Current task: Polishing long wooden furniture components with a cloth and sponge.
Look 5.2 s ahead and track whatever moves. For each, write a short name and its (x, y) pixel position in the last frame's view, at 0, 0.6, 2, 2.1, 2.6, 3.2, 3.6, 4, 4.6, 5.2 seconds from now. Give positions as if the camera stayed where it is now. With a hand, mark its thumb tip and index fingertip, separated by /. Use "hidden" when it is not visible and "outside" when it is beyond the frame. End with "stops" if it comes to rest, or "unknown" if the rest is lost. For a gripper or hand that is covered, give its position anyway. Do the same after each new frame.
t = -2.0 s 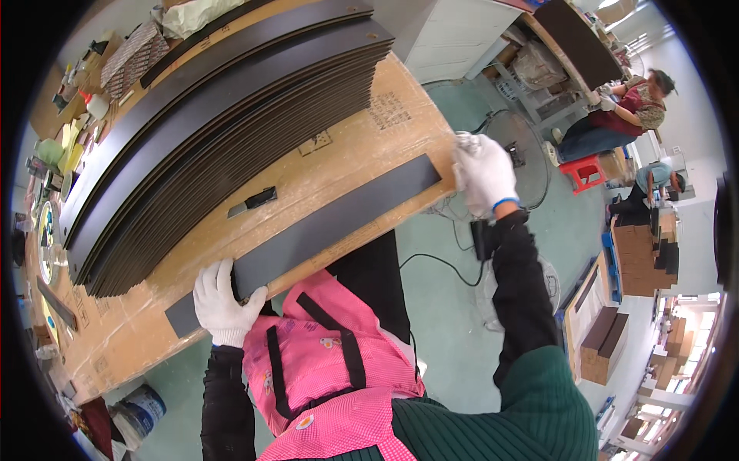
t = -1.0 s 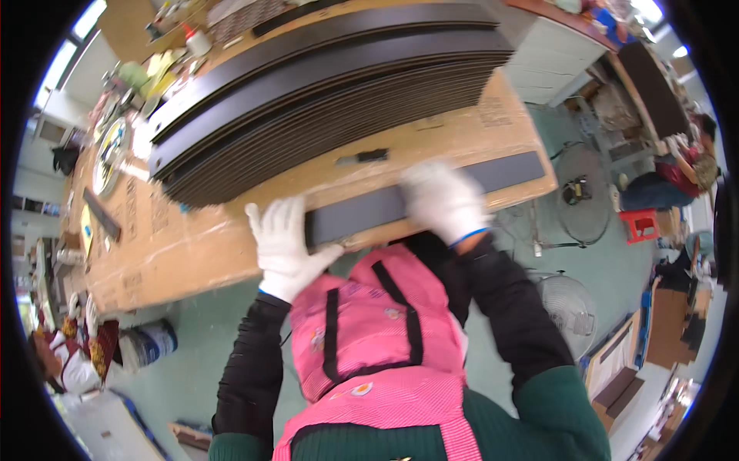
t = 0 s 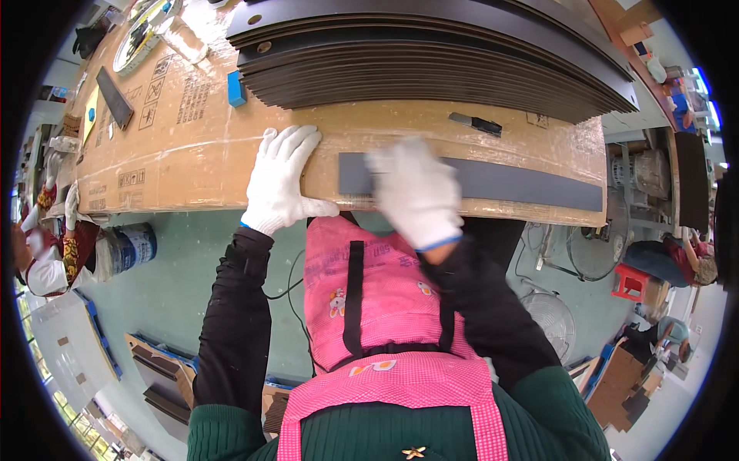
white cloth: (398, 171) (553, 159) hidden hidden hidden hidden hidden hidden hidden hidden
blue sponge block: (236, 89) (236, 89) (316, 112) (348, 122) (324, 147) (316, 133) (327, 126) (330, 138) (319, 130) (318, 136)
left hand: (335, 206)/(315, 132) (339, 204)/(313, 132) (447, 209)/(436, 167) (443, 210)/(434, 161) (443, 211)/(430, 168) (444, 210)/(428, 173) (443, 210)/(429, 174) (444, 208)/(427, 176) (444, 210)/(429, 185) (445, 209)/(430, 165)
right hand: (390, 170)/(391, 161) (545, 148)/(561, 142) (306, 138)/(304, 117) (338, 136)/(337, 117) (329, 165)/(321, 147) (311, 154)/(310, 129) (307, 151)/(322, 126) (330, 160)/(326, 139) (326, 154)/(316, 131) (317, 158)/(310, 129)

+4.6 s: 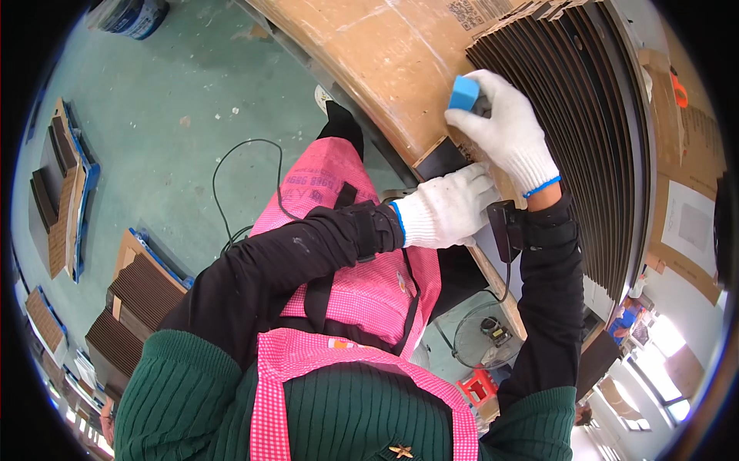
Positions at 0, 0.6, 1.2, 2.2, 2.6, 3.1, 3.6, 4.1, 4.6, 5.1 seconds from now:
long dark wooden slat: (485, 233) (485, 233) (485, 233) (485, 233) (485, 233) (485, 233) (493, 245) (478, 239) (497, 227) (493, 223)
white cloth: hidden hidden hidden (531, 204) (454, 105) outside outside stops
blue sponge block: (463, 96) (466, 102) (575, 211) (555, 330) (549, 290) (546, 292) (541, 285) (506, 355) (498, 351) (512, 340)
left hand: (467, 243)/(474, 215) (468, 243)/(490, 204) (464, 239)/(494, 199) (507, 211)/(532, 192) (433, 112)/(448, 93) (409, 61)/(435, 7) (455, 239)/(499, 211) (429, 212)/(470, 190) (471, 199)/(499, 171) (463, 207)/(497, 176)
right hand: (453, 119)/(460, 93) (455, 118)/(466, 89) (585, 216)/(573, 190) (557, 342)/(559, 324) (553, 304)/(550, 290) (550, 305)/(550, 295) (545, 298)/(546, 285) (507, 365)/(508, 353) (499, 360)/(502, 349) (515, 351)/(517, 336)

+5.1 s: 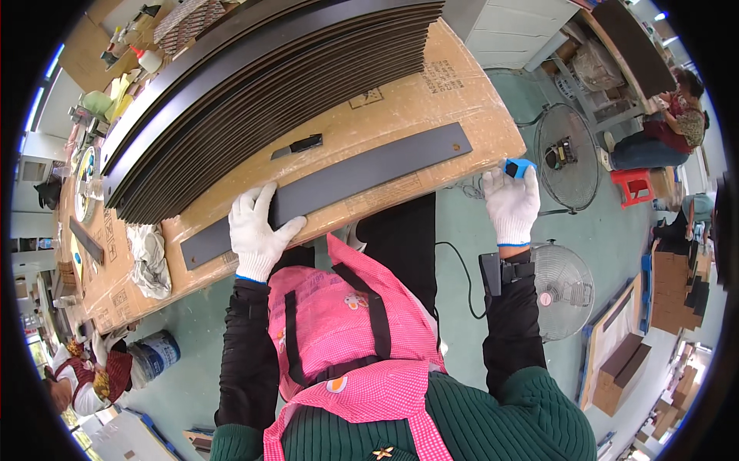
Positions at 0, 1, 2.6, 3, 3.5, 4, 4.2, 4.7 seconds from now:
long dark wooden slat: (329, 184) (317, 189) (208, 18) (248, 29) (271, 38) (229, 35) (229, 35) hidden
long dark wooden slat: (214, 46) (214, 46) (214, 46) (214, 46) (214, 46) (249, 45) (235, 41) (267, 180)
blue sponge block: (518, 168) (521, 164) (473, 133) (472, 142) (464, 141) (451, 127) (449, 120) (487, 174)
left hand: (297, 220)/(271, 185) (324, 226)/(291, 177) (165, 67)/(162, 49) (221, 56)/(216, 41) (244, 64)/(236, 45) (153, 138)/(158, 89) (157, 119)/(150, 82) (194, 277)/(158, 225)
right hand: (534, 169)/(516, 159) (536, 167)/(516, 157) (483, 133)/(465, 125) (484, 139)/(465, 131) (482, 139)/(459, 129) (467, 127)/(446, 117) (464, 119)/(447, 113) (502, 172)/(480, 168)

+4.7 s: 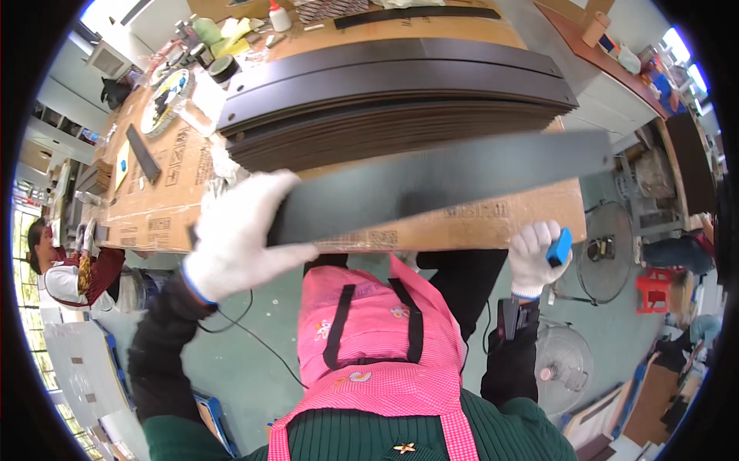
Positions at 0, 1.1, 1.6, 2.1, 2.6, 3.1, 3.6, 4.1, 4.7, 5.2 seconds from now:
long dark wooden slat: (410, 187) (440, 214) stops
white cloth: (222, 173) (174, 276) (229, 277) (401, 206) (588, 207) (416, 218) (338, 234) (368, 226) (327, 227) (566, 207)
blue sponge block: (559, 247) (249, 190) stops
left hand: (301, 241)/(293, 176) (173, 280)/(171, 276) (234, 297)/(223, 274) (354, 206)/(348, 202) (361, 205)/(354, 205) (370, 206)/(366, 198) (324, 250)/(318, 210) (327, 252)/(322, 214) (323, 243)/(316, 210) (349, 274)/(341, 207)
right hand: (571, 249)/(555, 241) (248, 206)/(259, 192) (236, 276)/(235, 247) (381, 217)/(395, 196) (588, 186)/(592, 178) (412, 215)/(413, 206) (336, 238)/(340, 227) (364, 221)/(369, 207) (319, 224)/(329, 211) (561, 185)/(565, 189)

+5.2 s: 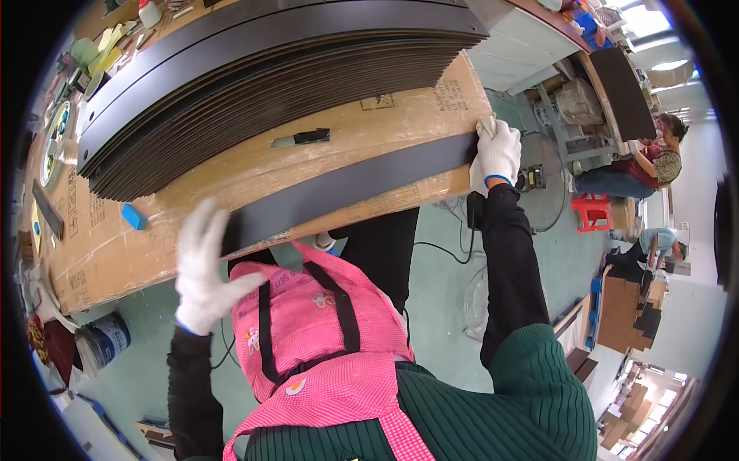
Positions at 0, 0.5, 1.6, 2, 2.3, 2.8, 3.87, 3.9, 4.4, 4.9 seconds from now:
long dark wooden slat: (352, 186) (367, 178) (329, 186) stops
white cloth: (485, 150) (495, 153) (433, 148) (461, 144) (471, 142) (270, 197) (178, 254) (186, 250) (174, 259) (170, 261)
left hand: (254, 278)/(222, 211) (324, 233)/(309, 176) (294, 222)/(274, 183) (301, 219)/(279, 183) (308, 217)/(283, 182) (273, 248)/(270, 236) (238, 298)/(237, 291) (230, 298)/(226, 291) (194, 259)/(184, 249) (182, 270)/(177, 257)
right hand: (475, 126)/(481, 129) (494, 131)/(496, 132) (421, 149)/(415, 141) (452, 130)/(456, 125) (464, 147)/(455, 127) (279, 186)/(277, 163) (207, 246)/(195, 229) (215, 244)/(203, 229) (209, 254)/(204, 244) (215, 255)/(203, 252)

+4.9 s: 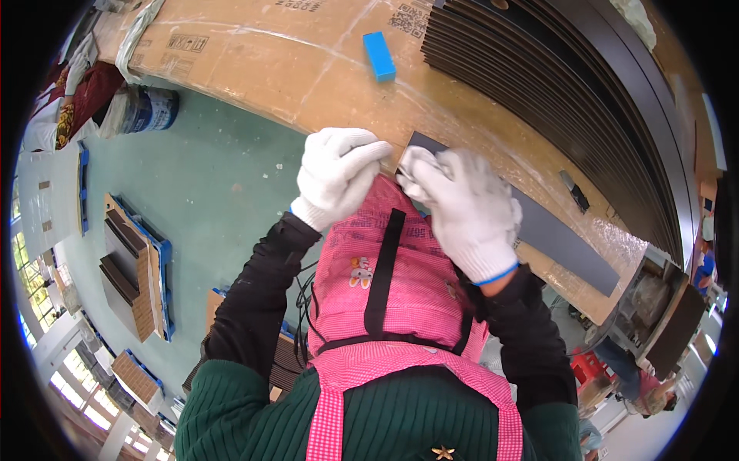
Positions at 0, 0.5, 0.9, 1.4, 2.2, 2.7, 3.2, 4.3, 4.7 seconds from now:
white cloth: (433, 179) (448, 187) (601, 296) (601, 273) (605, 222) (614, 230) stops
blue sponge block: (379, 55) (379, 55) (379, 55) (379, 55) (379, 55) (379, 55) (373, 51) (560, 327) (571, 329)
left hand: (368, 159)/(384, 146) (330, 147)/(339, 136) (290, 171)/(301, 153) (493, 218)/(518, 206) (507, 241)/(525, 201) (528, 247)/(537, 201) (536, 257)/(522, 230) (474, 222)/(503, 181) (292, 117)/(268, 78)
right hand: (439, 196)/(430, 179) (431, 203)/(425, 182) (615, 277)/(617, 270) (602, 263)/(608, 254) (599, 233)/(615, 211) (528, 178)/(519, 159) (406, 69)/(374, 52) (566, 339)/(570, 307) (572, 340)/(575, 318)

